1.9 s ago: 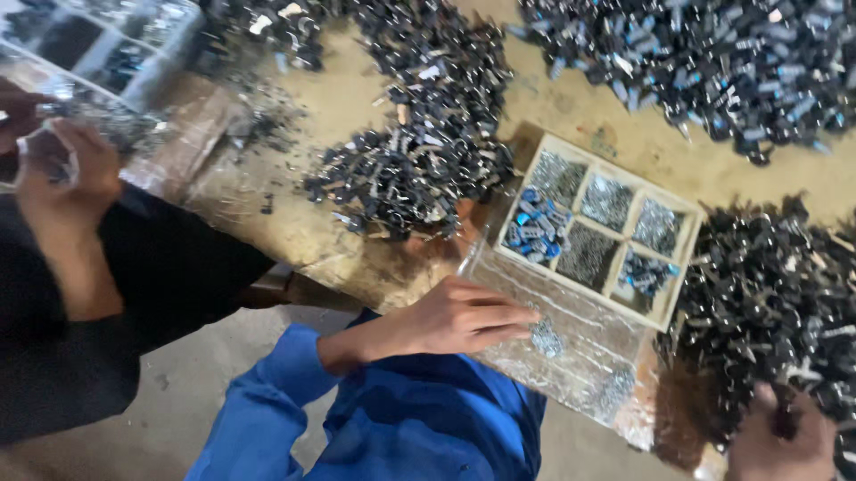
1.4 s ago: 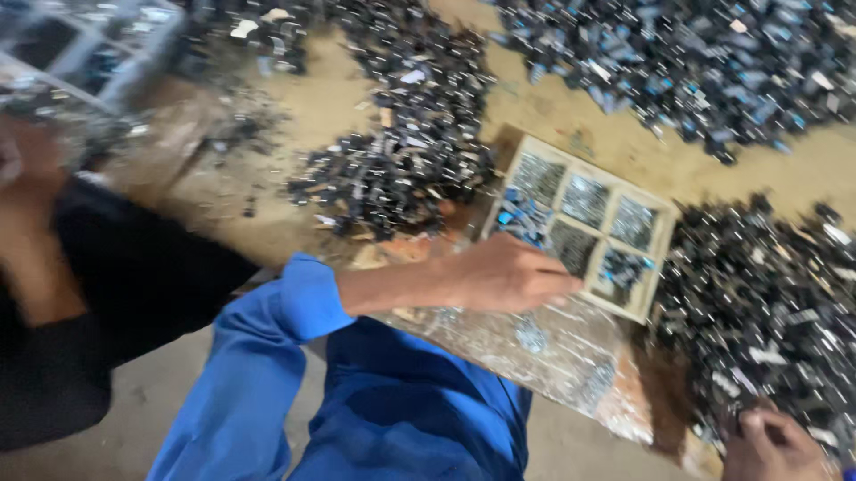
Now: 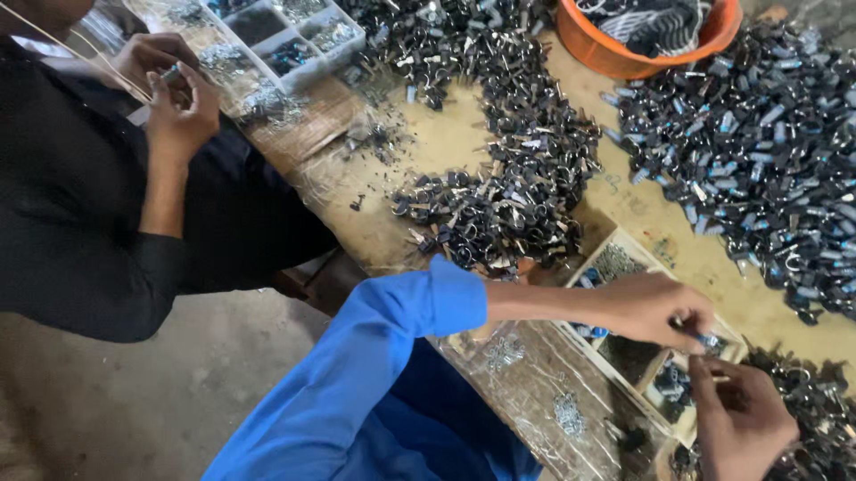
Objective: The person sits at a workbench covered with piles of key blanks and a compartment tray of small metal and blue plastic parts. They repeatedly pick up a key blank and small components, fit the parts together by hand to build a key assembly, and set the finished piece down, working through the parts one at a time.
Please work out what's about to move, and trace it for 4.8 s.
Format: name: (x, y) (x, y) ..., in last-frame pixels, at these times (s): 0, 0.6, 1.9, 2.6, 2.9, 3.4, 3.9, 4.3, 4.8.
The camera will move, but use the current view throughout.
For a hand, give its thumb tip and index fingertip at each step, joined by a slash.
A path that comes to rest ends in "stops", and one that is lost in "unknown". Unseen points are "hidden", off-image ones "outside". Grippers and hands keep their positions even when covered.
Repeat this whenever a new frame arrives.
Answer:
grey lock cylinder with blue cap: (708, 342) (650, 327) (659, 320) (665, 318) (660, 322) (653, 327) stops
left hand: (708, 361)/(715, 338) (646, 337)/(665, 318) (653, 326)/(659, 311) (654, 324)/(663, 311) (655, 327)/(661, 314) (647, 334)/(655, 318) stops
right hand: (692, 361)/(701, 360) (652, 348)/(660, 334) (671, 329)/(676, 318) (671, 331)/(680, 323) (675, 331)/(683, 323) (666, 334)/(679, 325) (661, 333)/(669, 324) stops

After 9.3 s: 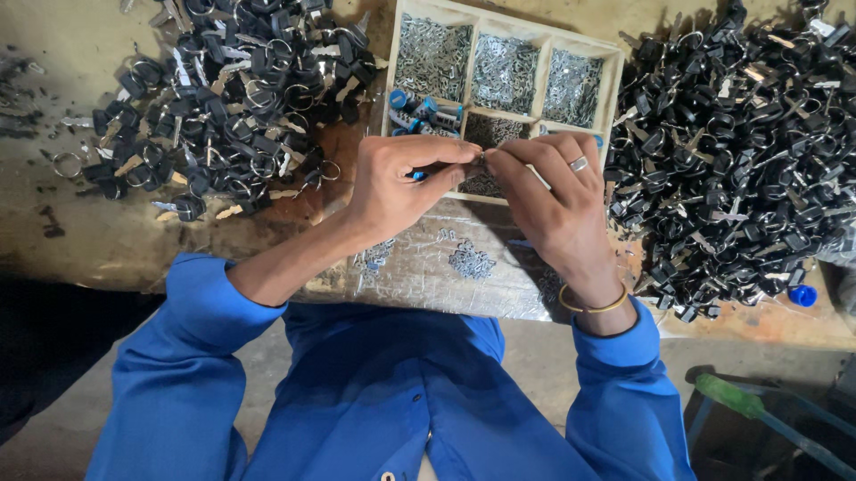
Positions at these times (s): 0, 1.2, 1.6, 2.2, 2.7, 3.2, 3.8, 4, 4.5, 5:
grey lock cylinder with blue cap: (479, 158) (478, 165) (484, 159) (477, 166) (478, 158) (482, 165) (451, 239) (387, 264) (357, 326) (422, 341)
left hand: (463, 169)/(469, 149) (469, 173)/(470, 157) (469, 170)/(472, 151) (468, 176)/(469, 160) (466, 169)/(467, 152) (466, 175)/(467, 158) (437, 249)/(430, 232) (380, 273)/(368, 255) (353, 338)/(346, 321) (414, 353)/(412, 339)
right hand: (502, 176)/(495, 155) (492, 169)/(492, 153) (508, 153)/(510, 142) (489, 165)/(494, 154) (494, 158)/(493, 148) (548, 196)/(548, 175) (503, 303)/(510, 290) (417, 325)/(424, 303) (418, 354)/(424, 326) (447, 348)/(455, 339)

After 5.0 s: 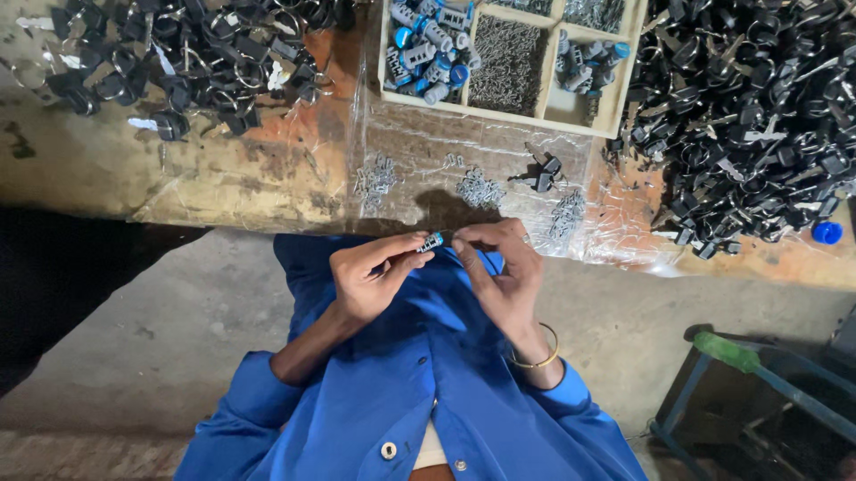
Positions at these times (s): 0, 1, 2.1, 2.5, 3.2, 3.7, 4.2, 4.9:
grey lock cylinder with blue cap: (429, 242) (431, 247) (404, 237) (380, 235) (421, 241) (410, 241) (413, 241) (427, 243)
left hand: (421, 255)/(418, 239) (425, 258)/(417, 242) (395, 252)/(389, 238) (373, 252)/(365, 237) (416, 256)/(409, 237) (395, 254)/(394, 237) (399, 257)/(397, 240) (421, 259)/(416, 242)
right hand: (456, 246)/(465, 235) (512, 257)/(531, 232) (421, 246)/(418, 226) (423, 258)/(422, 239) (438, 253)/(435, 242) (436, 227)/(436, 199) (455, 260)/(454, 249) (444, 257)/(438, 242)

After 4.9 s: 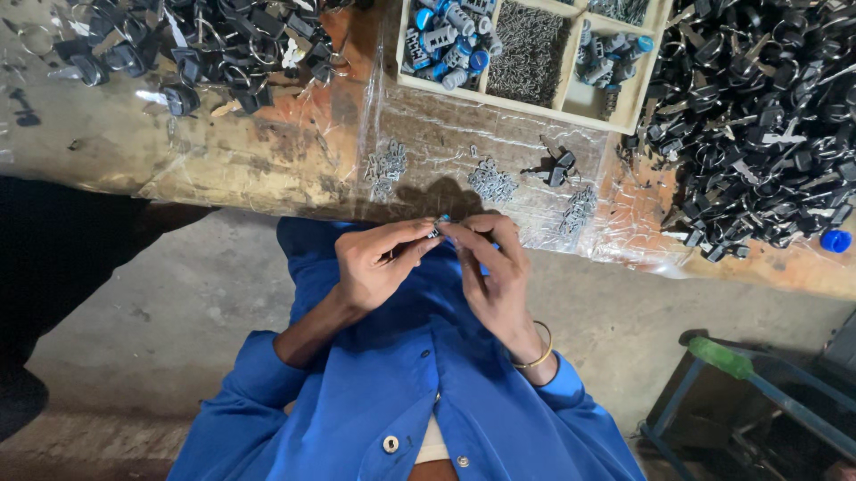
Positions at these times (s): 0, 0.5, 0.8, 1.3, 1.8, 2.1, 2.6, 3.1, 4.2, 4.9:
grey lock cylinder with blue cap: (437, 227) (454, 240) (445, 235) (441, 227) (445, 223) (404, 216) (390, 217) (428, 223) (444, 238) hidden
black-headed keys on a ring: (558, 167) (558, 167) (558, 167) (558, 167) (558, 167) (558, 167) (558, 167) (558, 167) (513, 235) hidden
left hand: (431, 243)/(427, 226) (444, 250)/(440, 237) (431, 246)/(433, 230) (433, 240)/(427, 221) (425, 240)/(430, 224) (400, 231)/(390, 215) (385, 232)/(376, 216) (415, 239)/(412, 223) (436, 239)/(441, 225) (436, 298)/(433, 270)
right hand: (456, 241)/(451, 225) (523, 239)/(533, 218) (510, 258)/(538, 230) (500, 260)/(506, 253) (448, 242)/(461, 223) (432, 223)/(426, 197) (440, 251)/(437, 233) (434, 239)/(463, 216) (502, 239)/(511, 222) (658, 102)/(685, 79)

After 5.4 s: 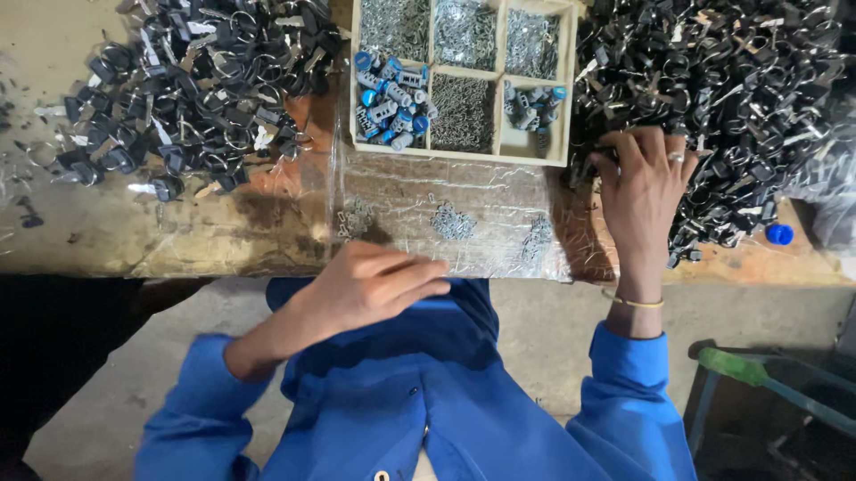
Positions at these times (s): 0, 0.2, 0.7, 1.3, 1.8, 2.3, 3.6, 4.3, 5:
grey lock cylinder with blue cap: hidden hidden hidden (478, 104) (448, 83) (448, 75) (453, 77) (451, 81) (445, 84)
black-headed keys on a ring: hidden (643, 182) (533, 209) (511, 192) stops
left hand: (444, 290)/(439, 269) (464, 225)/(470, 212) (527, 107)/(528, 99) (482, 105)/(491, 72) (437, 99)/(442, 70) (441, 90)/(442, 60) (440, 91)/(442, 69) stops
right hand: (597, 158)/(608, 149) (616, 174)/(636, 159) (523, 214)/(530, 197) (490, 140)/(494, 122) (477, 86)/(480, 76) (468, 71)/(468, 56) (474, 68)/(479, 54) (466, 82)/(464, 67) (458, 93)/(453, 73)

